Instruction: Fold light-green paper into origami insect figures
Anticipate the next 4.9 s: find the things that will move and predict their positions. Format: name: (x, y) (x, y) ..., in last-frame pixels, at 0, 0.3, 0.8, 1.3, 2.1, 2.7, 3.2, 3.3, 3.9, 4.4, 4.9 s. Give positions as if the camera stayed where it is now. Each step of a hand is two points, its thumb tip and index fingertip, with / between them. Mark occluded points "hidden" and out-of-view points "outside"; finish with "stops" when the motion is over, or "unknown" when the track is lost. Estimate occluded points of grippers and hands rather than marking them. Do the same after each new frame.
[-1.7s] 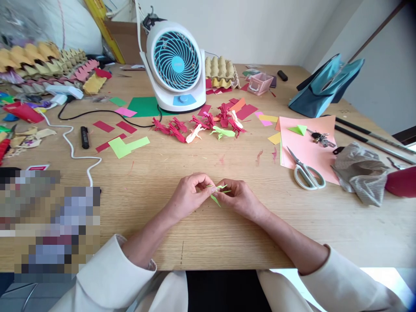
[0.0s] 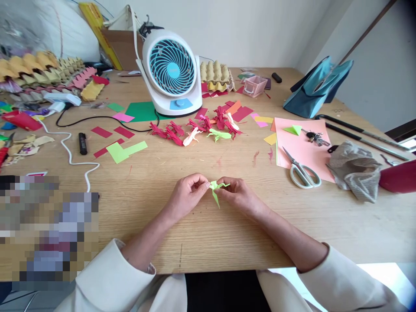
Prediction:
light-green origami insect: (214, 187) (217, 184) (221, 182) (221, 182) (221, 181) (221, 181) (220, 181) (220, 181) stops
left hand: (210, 183)/(206, 190) (208, 179)/(208, 182) (215, 192)/(220, 194) (215, 193)/(219, 194) (213, 190)/(216, 193) (213, 185)/(211, 189) (214, 187)/(216, 185) (212, 188)/(215, 185) (215, 186)/(214, 180) (216, 189)/(216, 175) (218, 190)/(216, 181)
right hand: (212, 191)/(216, 193) (215, 187)/(219, 188) (220, 183)/(223, 186) (218, 186)/(222, 186) (218, 185)/(220, 187) (217, 185)/(221, 187) (216, 185)/(221, 187) (217, 185)/(221, 188) (216, 186)/(222, 188) stops

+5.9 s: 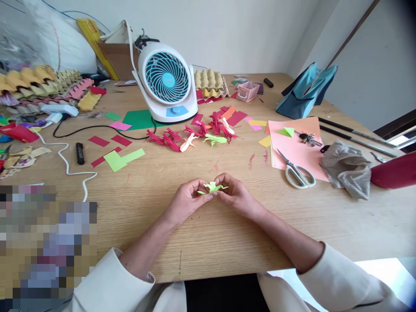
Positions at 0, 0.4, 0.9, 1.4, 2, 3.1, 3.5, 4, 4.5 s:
light-green origami insect: (213, 188) (211, 187) (211, 186) (215, 186) (206, 190) (210, 197) (209, 191) (212, 194) (212, 194)
left hand: (217, 195)/(212, 191) (214, 192)/(209, 185) (214, 192)/(208, 182) (204, 194)/(218, 190) (206, 187)/(207, 187) (215, 190)/(213, 194) (207, 189)/(211, 190) (210, 193)/(215, 194) (212, 193)/(214, 195)
right hand: (211, 193)/(216, 186) (212, 192)/(214, 184) (214, 190)/(214, 181) (215, 190)/(215, 180) (217, 185)/(216, 183) (214, 189)/(216, 190) (213, 190)/(213, 192) (214, 191)/(217, 195) (214, 190)/(219, 195)

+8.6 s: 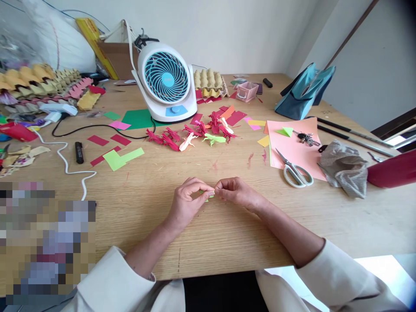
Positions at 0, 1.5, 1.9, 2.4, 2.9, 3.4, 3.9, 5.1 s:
light-green origami insect: (209, 195) (201, 193) (200, 193) (201, 194) (205, 197) stops
left hand: (214, 192)/(214, 193) (210, 190)/(209, 194) (209, 189)/(207, 195) (210, 190)/(208, 195) (208, 185)/(207, 192) (209, 187)/(209, 193) (201, 181)/(210, 179) (208, 190)/(205, 196)
right hand: (212, 191)/(217, 197) (214, 188)/(218, 193) (212, 190)/(215, 191) (215, 190)/(215, 194) (207, 197)/(207, 189) (208, 200)/(209, 201) (209, 201)/(210, 202) (211, 192)/(210, 190)

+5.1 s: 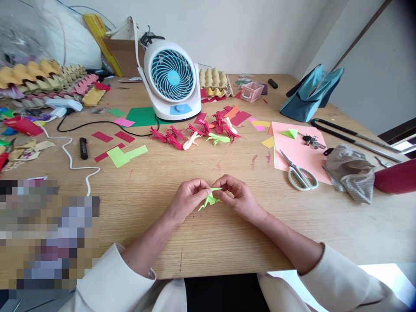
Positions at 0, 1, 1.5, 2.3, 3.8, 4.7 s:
light-green origami insect: (210, 198) (216, 196) (217, 190) (215, 192) (210, 194) (210, 192)
left hand: (212, 190)/(208, 196) (219, 189)/(216, 195) (212, 188)/(213, 191) (213, 192)/(216, 194) (217, 193)/(218, 196) (216, 189)/(216, 192)
right hand: (215, 192)/(214, 190) (217, 188)/(218, 191) (217, 188)/(219, 192) (217, 190)/(220, 195) stops

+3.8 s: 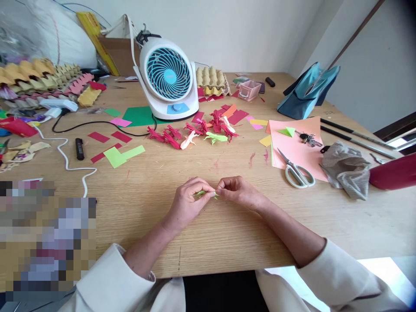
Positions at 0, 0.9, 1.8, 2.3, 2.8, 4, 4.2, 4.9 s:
light-green origami insect: (207, 193) (207, 192) (203, 192) (200, 190) (204, 191) (210, 188) (211, 187) (214, 185)
left hand: (215, 192)/(215, 195) (213, 188)/(213, 191) (213, 190)/(214, 193) (207, 187)/(208, 192) (211, 188)/(209, 194) (203, 177)/(209, 179) (208, 183)/(209, 185) (212, 192)/(212, 195)
right hand: (214, 192)/(219, 196) (212, 192)/(217, 195) (214, 191)/(218, 196) (215, 188)/(216, 188) (216, 189)/(216, 192) (210, 190)/(212, 191) (213, 188)/(214, 189) (217, 183)/(218, 181)

